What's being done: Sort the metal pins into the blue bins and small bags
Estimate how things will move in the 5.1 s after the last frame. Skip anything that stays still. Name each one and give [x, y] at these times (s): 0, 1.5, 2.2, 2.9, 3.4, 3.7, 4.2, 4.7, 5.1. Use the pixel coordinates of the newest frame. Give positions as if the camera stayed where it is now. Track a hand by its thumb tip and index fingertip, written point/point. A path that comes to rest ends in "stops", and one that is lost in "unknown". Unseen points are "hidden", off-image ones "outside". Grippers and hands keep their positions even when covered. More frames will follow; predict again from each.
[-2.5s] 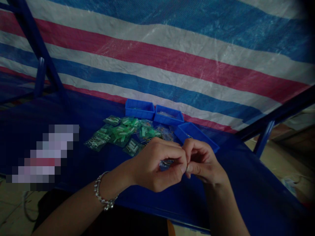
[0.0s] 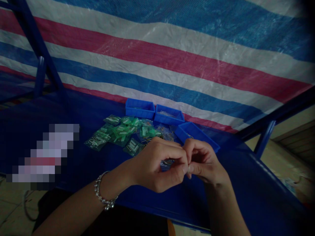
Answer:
left hand: [186, 172]/[182, 178] [184, 172]/[182, 179] [185, 173]/[182, 180] [183, 174]/[182, 181] [190, 165]/[182, 169] [180, 147]/[175, 153] [117, 102]/[118, 104] [103, 103]/[104, 104] [96, 106]/[97, 106]
right hand: [186, 172]/[187, 164] [186, 172]/[188, 164] [187, 172]/[189, 165] [186, 172]/[187, 164] [184, 160]/[185, 155] [182, 151]/[183, 150] [173, 138]/[174, 139] [169, 136]/[171, 136] [166, 137]/[169, 138]

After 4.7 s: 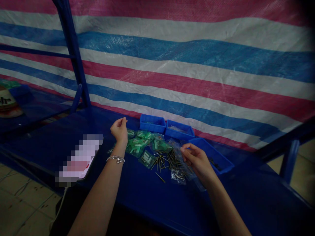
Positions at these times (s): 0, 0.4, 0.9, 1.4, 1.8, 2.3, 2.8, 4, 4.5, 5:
left hand: [124, 118]/[124, 118] [119, 121]/[119, 120] [116, 124]/[117, 123] [127, 119]/[125, 119] [130, 120]/[127, 120] [124, 121]/[120, 117] [124, 121]/[120, 116] [172, 147]/[171, 149] [167, 159]/[167, 156] [168, 152]/[168, 152]
right hand: [182, 150]/[183, 150] [179, 150]/[181, 152] [176, 152]/[179, 153] [174, 153]/[177, 154] [174, 153]/[177, 155] [174, 153]/[176, 155] [174, 153]/[176, 155] [169, 162]/[168, 161] [174, 156]/[172, 156] [172, 155]/[170, 156]

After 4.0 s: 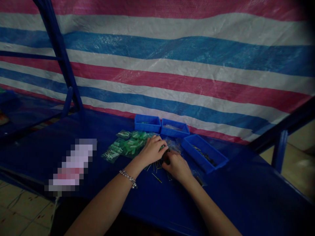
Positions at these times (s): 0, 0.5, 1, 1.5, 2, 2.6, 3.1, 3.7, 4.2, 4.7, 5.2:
thin metal pin: hidden [165, 156] [166, 152] [167, 148] [168, 147] [168, 147] [170, 148] hidden hidden hidden hidden
left hand: [167, 147]/[166, 148] [163, 159]/[163, 156] [164, 152]/[164, 152] [163, 147]/[166, 144] [165, 147]/[167, 141] [166, 147]/[167, 142] [169, 153]/[172, 147] [149, 138]/[149, 131] [113, 135]/[99, 129] [145, 137]/[146, 130] [163, 161]/[165, 158]
right hand: [166, 162]/[164, 161] [170, 156]/[168, 156] [168, 155]/[166, 156] [170, 151]/[167, 153] [171, 150]/[169, 151] [172, 149]/[170, 151] [174, 147]/[172, 150] [203, 142]/[206, 137] [194, 143]/[196, 141] [170, 157]/[168, 155] [169, 161]/[167, 160]

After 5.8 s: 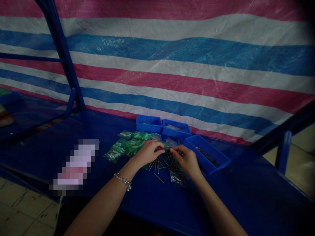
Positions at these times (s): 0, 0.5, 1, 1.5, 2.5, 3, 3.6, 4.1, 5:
thin metal pin: hidden hidden hidden hidden hidden hidden [166, 158] [168, 153] [167, 150]
right hand: [172, 150]/[171, 152] [171, 150]/[170, 152] [170, 151]/[169, 152] [171, 151]/[170, 153] [204, 140]/[204, 139] [189, 145]/[188, 141] [171, 161]/[170, 161] [172, 157]/[169, 155] [171, 152]/[169, 153]

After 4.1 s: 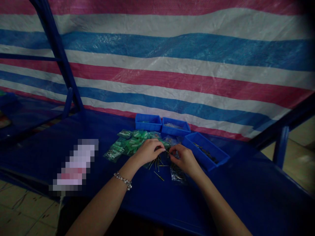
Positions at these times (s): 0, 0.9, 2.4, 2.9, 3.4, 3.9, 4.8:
right hand: [172, 155]/[169, 153] [171, 150]/[169, 151] [207, 135]/[207, 135] [211, 136]/[211, 132] [172, 151]/[171, 151] [170, 157]/[172, 158] [173, 155]/[173, 155]

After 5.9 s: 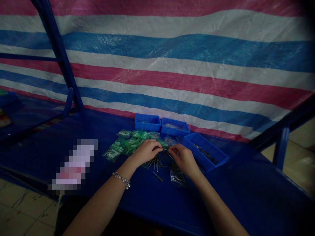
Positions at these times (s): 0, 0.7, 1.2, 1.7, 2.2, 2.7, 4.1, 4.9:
thin metal pin: [162, 166] [162, 166] [162, 166] [162, 166] [162, 166] [162, 166] [165, 150] [165, 148]
right hand: [171, 151]/[169, 152] [168, 151]/[167, 153] [168, 151]/[166, 152] [167, 153]/[166, 154] [170, 149]/[167, 152] [197, 140]/[201, 133] [167, 153]/[165, 150] [168, 152]/[166, 154]

